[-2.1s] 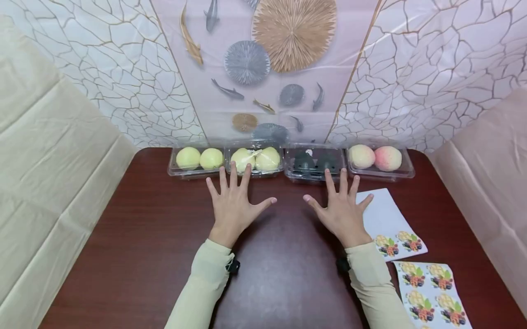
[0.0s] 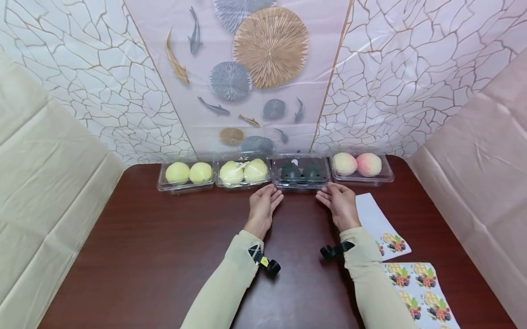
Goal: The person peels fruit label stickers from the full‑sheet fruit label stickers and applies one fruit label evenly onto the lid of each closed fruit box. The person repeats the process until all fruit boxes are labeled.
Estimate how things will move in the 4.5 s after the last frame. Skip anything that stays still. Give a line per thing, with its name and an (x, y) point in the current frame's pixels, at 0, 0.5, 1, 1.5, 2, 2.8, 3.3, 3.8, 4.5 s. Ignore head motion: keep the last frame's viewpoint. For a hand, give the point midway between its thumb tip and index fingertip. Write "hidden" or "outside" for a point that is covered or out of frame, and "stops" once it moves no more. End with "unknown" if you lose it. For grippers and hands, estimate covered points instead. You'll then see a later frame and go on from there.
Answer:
clear plastic box of avocados: (301, 172) (301, 173) (304, 181) (302, 193) (299, 207) (280, 221) (277, 222) stops
left hand: (279, 185) (279, 184) (281, 189) (277, 203) (272, 219) (274, 223) stops
right hand: (332, 183) (331, 187) (335, 197) (333, 209) (334, 222) (316, 231) (312, 234) (308, 236) (301, 234)

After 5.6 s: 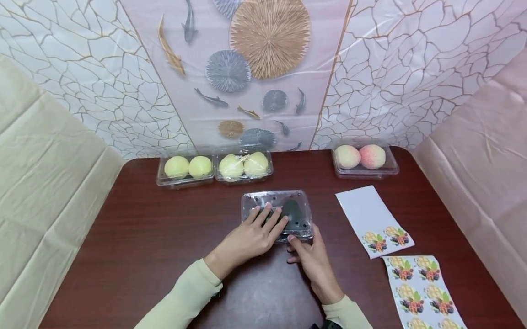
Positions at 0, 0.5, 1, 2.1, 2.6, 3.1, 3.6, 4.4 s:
left hand: (285, 224) (284, 213) (274, 203) (253, 220) (245, 232) (250, 246) (250, 243) (248, 239)
right hand: (301, 226) (300, 227) (304, 224) (311, 226) (307, 229) (306, 237) (308, 236) (399, 229)

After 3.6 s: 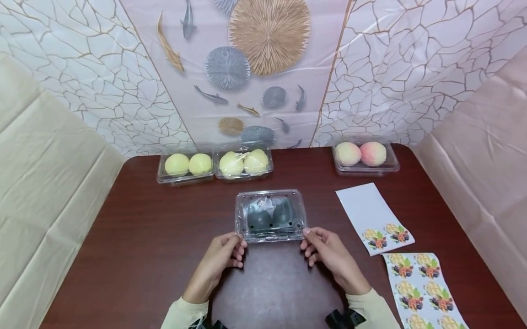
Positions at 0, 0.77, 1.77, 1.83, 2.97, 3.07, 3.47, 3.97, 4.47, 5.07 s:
mostly empty white sticker sheet: (374, 217) (374, 217) (363, 208) (360, 207) (316, 226) (317, 226) (313, 223) (326, 213) (329, 210) (325, 212)
fruit label sticker: (375, 239) (375, 239) (353, 226) (348, 225) (299, 229) (299, 227) (294, 224) (298, 223) (299, 231) (300, 230)
left hand: (250, 241) (248, 236) (245, 216) (257, 217) (295, 221) (292, 220) (302, 236) stops
right hand: (308, 234) (399, 226) (376, 217) (370, 216) (319, 235) (318, 233) (314, 233) (310, 238) stops

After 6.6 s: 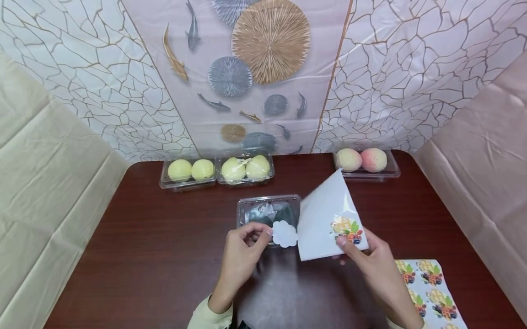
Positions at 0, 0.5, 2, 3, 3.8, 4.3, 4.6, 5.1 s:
mostly empty white sticker sheet: (329, 219) (353, 209) (350, 216) stops
fruit label sticker: (284, 234) (270, 223) (280, 232) (278, 247) (274, 236) (272, 233) (273, 231) (273, 227)
left hand: (277, 231) (264, 225) (270, 230) (272, 233) (267, 230) (266, 231) (269, 230) (268, 223)
right hand: (341, 232) (365, 212) (370, 214) (289, 240) (290, 228) stops

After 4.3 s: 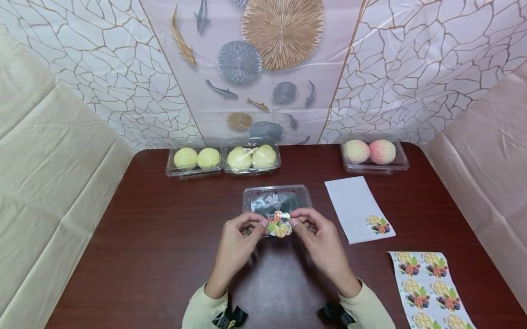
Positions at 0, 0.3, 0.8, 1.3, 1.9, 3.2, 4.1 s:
fruit label sticker: (279, 224) (280, 221) (280, 218) (279, 212) (279, 202) (275, 194) (281, 195)
left hand: (273, 221) (275, 221) (275, 213) (280, 199) (279, 193) (270, 192) (275, 198)
right hand: (294, 218) (295, 217) (296, 216) (295, 209) (293, 200) (287, 197) (294, 196)

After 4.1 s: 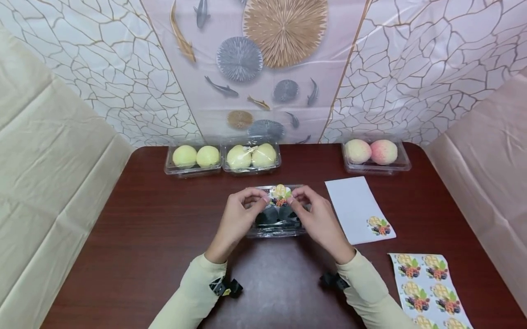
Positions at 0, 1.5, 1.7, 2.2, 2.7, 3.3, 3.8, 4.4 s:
left hand: (275, 198) (282, 190) stops
right hand: (294, 197) (289, 211) (290, 204) (290, 199) stops

